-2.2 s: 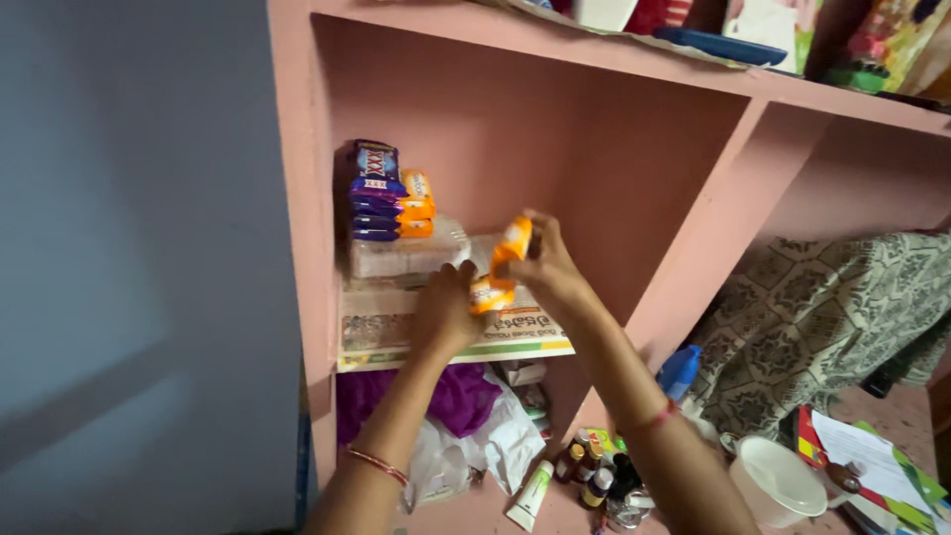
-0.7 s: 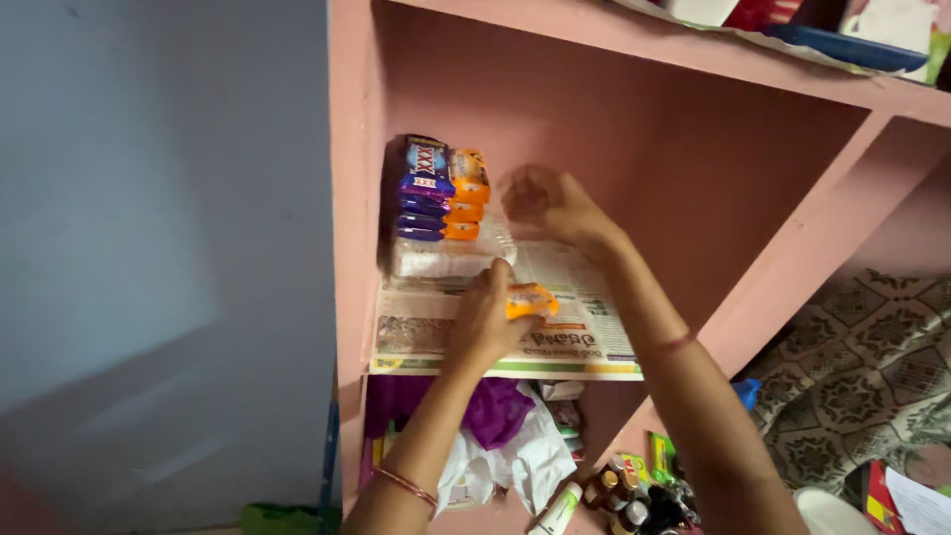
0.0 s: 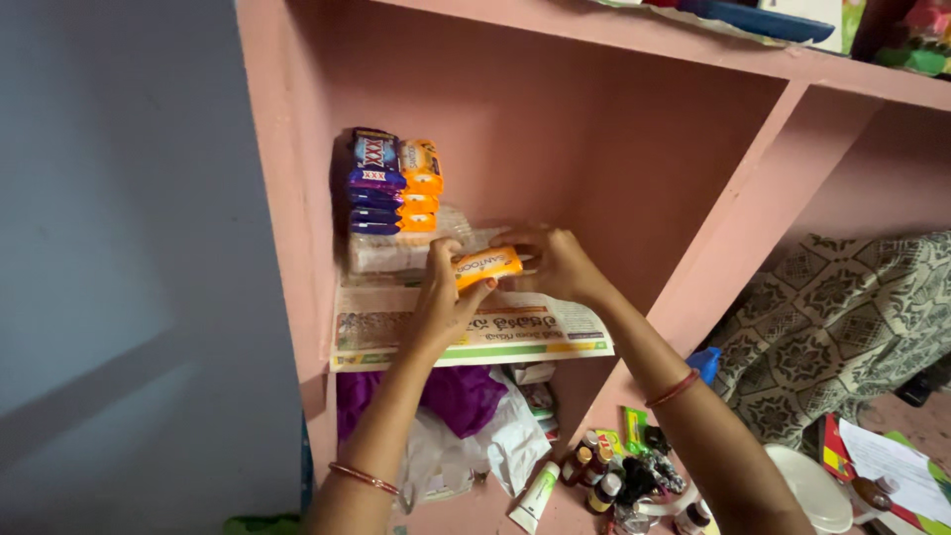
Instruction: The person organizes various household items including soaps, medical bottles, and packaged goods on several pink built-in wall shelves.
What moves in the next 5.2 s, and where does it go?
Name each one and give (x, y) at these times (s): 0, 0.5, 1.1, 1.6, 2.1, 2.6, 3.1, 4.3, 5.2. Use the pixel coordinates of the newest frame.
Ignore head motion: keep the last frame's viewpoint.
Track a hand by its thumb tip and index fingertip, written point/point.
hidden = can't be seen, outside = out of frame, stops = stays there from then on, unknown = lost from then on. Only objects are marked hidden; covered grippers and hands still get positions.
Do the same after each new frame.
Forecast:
orange Santoor soap bar: (487, 267) (480, 159) (425, 141) (421, 142) (428, 143) (418, 146) stops
left hand: (494, 279)/(458, 249) (484, 281)/(460, 251) (485, 289)/(469, 262) (483, 290)/(472, 269) (484, 291)/(471, 272) (483, 290)/(475, 268) (491, 282)/(481, 274) (631, 415)/(630, 415) (651, 351)/(646, 352)
right hand: (499, 286)/(490, 241) (474, 159)/(507, 143) (405, 141)/(447, 132) (440, 138)/(438, 134) (436, 174)/(435, 135) (387, 189)/(379, 158) (374, 174)/(377, 154) (737, 527)/(727, 512) (640, 441)/(640, 430)

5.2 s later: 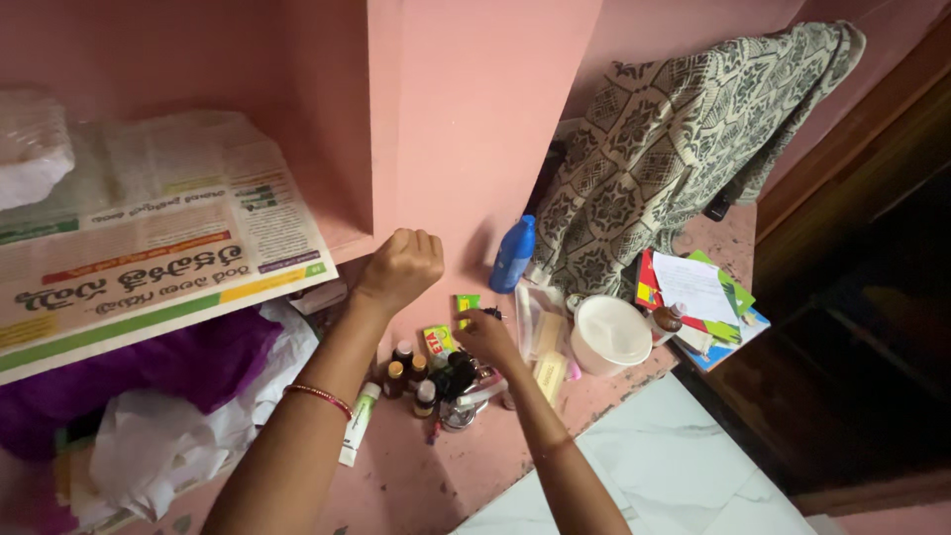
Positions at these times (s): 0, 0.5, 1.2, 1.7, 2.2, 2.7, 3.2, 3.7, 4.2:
green ETA soap packet: (440, 340) hidden hidden (482, 288) (448, 317) outside outside outside outside
green ETA soap packet: (467, 306) (467, 306) (472, 312) (477, 317) (479, 330) (212, 166) (220, 183) (212, 182) (206, 191)
left hand: (421, 250)/(414, 253) (427, 252)/(418, 255) (427, 253)/(419, 258) (437, 263)/(427, 262) (461, 356)/(431, 294) (106, 298)/outside (45, 158)/outside (61, 159)/outside (62, 168)/(44, 147)
right hand: (458, 336)/(460, 323) (430, 341)/(436, 324) (451, 301)/(470, 297) (492, 290)/(485, 274) (489, 319)/(480, 273) (216, 120)/(224, 69) (238, 124)/(236, 125) (223, 131)/(228, 122) (214, 139)/(222, 132)

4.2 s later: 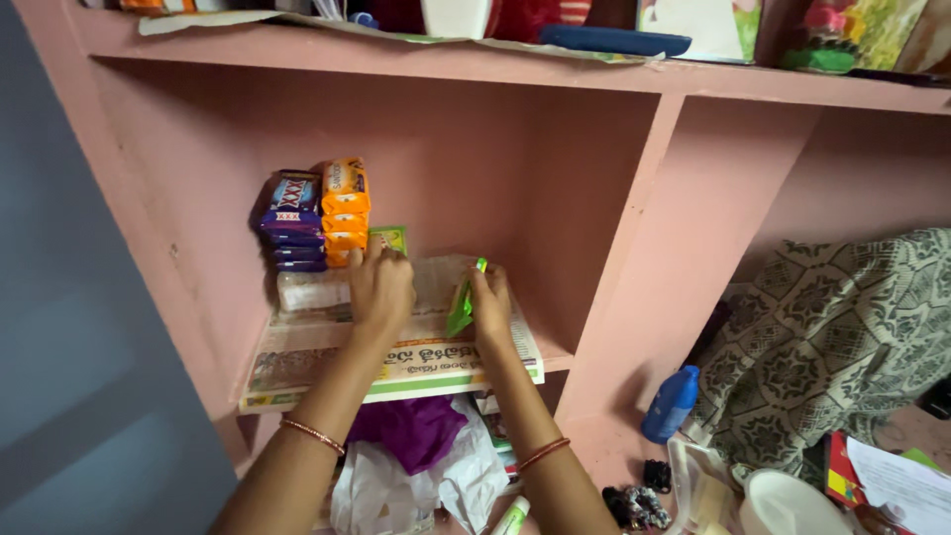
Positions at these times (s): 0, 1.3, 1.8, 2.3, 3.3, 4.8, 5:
green ETA soap packet: (464, 302) (448, 286) (452, 280) (452, 281) (388, 231) stops
left hand: (402, 279)/(399, 267) (432, 296)/(431, 287) (445, 332)/(444, 300) (445, 317)/(444, 303) (402, 266)/(401, 264) (445, 329)/(443, 325) (443, 326)/(442, 324)
right hand: (474, 270)/(475, 266) (480, 260)/(471, 260) (462, 275)/(490, 252) (466, 273)/(492, 254) (473, 273)/(484, 254) (458, 275)/(473, 252) (465, 273)/(473, 253)

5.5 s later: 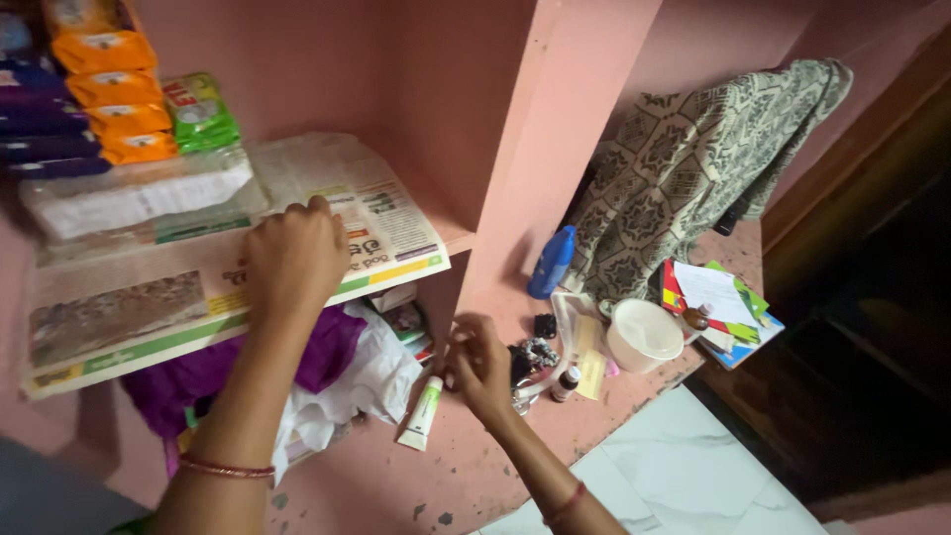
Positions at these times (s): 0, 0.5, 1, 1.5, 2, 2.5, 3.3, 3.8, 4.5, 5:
large brown medicine bottle: (692, 321) (692, 321) (692, 321) (692, 321) (692, 321) (699, 322) (738, 336) (558, 226) (343, 101) (361, 95)
left hand: (334, 219)/(315, 225) (335, 211)/(319, 224) (351, 220)/(340, 238) (597, 323)/(589, 322) (616, 343)/(608, 342) (598, 331)/(591, 330) (386, 238)/(377, 247) (322, 241)/(318, 249) (315, 242)/(311, 256) (320, 239)/(309, 259)
right hand: (455, 346)/(456, 322) (516, 393)/(523, 378) (522, 389)/(527, 372) (681, 369)/(690, 367) (671, 336)/(706, 316) (672, 331)/(688, 323) (708, 335)/(748, 336) (518, 259)/(552, 211) (324, 133)/(365, 93) (342, 121)/(373, 107)

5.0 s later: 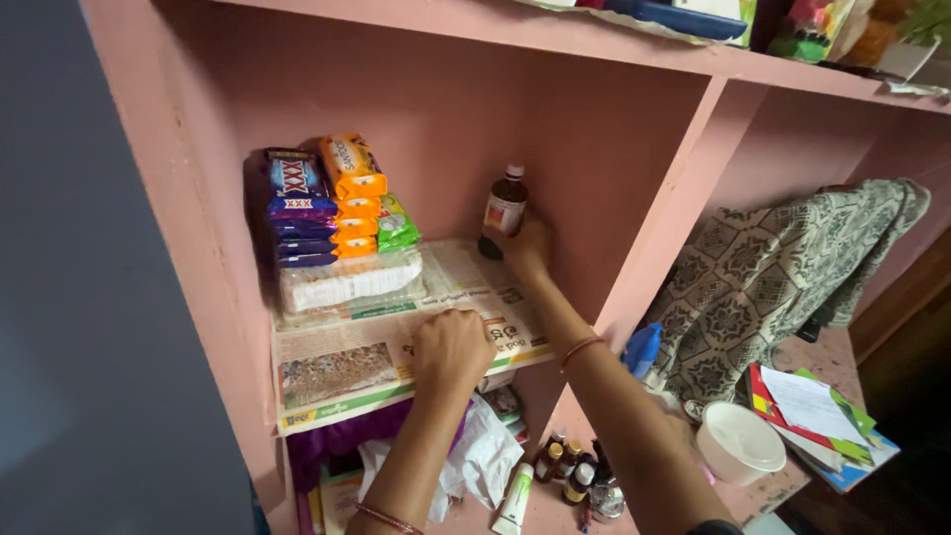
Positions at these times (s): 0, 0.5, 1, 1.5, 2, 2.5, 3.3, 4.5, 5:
small medicine bottle with white label: (667, 487) (667, 487) (667, 487) (667, 487) (667, 487) (667, 487) (680, 493) (546, 362) (496, 247)
left hand: (479, 326)/(467, 342) (479, 325)/(468, 339) (481, 324)/(467, 340) (476, 333)/(463, 341) (581, 430)/(574, 435) (647, 513)/(638, 515) (640, 496)/(630, 485) (549, 392)/(515, 359) (499, 265)/(477, 248)
right hand: (486, 232)/(509, 221) (491, 241)/(501, 244) (500, 241)/(500, 240) (509, 273)/(503, 267) (702, 461)/(691, 459) (687, 520)/(694, 508) (660, 499)/(672, 488) (563, 321)/(555, 308) (510, 300)/(516, 299)

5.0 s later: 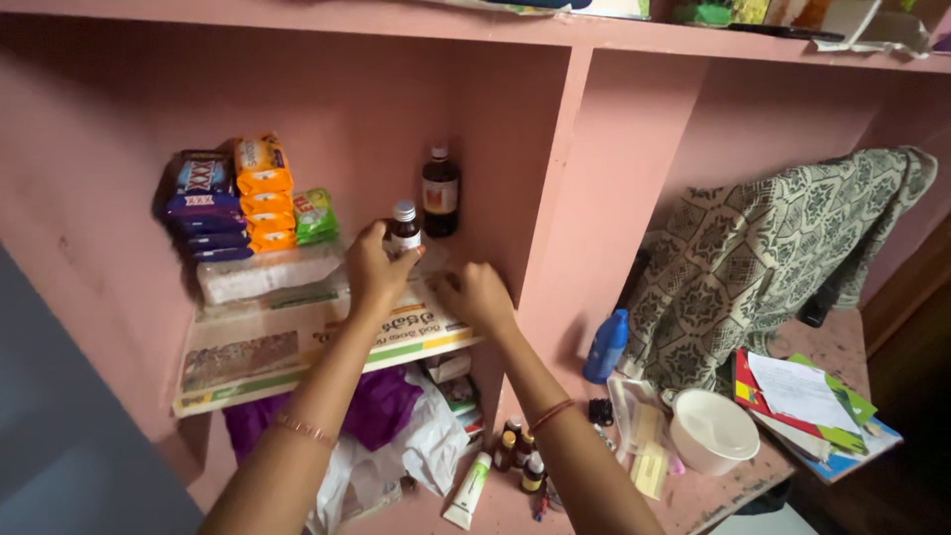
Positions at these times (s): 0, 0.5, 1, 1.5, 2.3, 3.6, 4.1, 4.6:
small medicine bottle with white label: (404, 232) (419, 223) (413, 209) stops
small medicine bottle with yellow label: (532, 473) (532, 473) (532, 473) (532, 473) (532, 473) (496, 265) (414, 235) (413, 234)
left hand: (421, 251)/(398, 235) (414, 238)/(400, 217) (411, 255)/(417, 236) (415, 256)/(416, 235) (464, 292)/(462, 291) (457, 295)/(451, 291) (446, 300)/(437, 287) (449, 295)/(440, 297)
right hand: (434, 284)/(443, 284) (450, 283)/(450, 282) (449, 282)/(452, 278) (451, 284)/(449, 278) (552, 385)/(552, 395) (477, 272)/(503, 247) (406, 244)/(419, 212) (433, 250)/(418, 246)

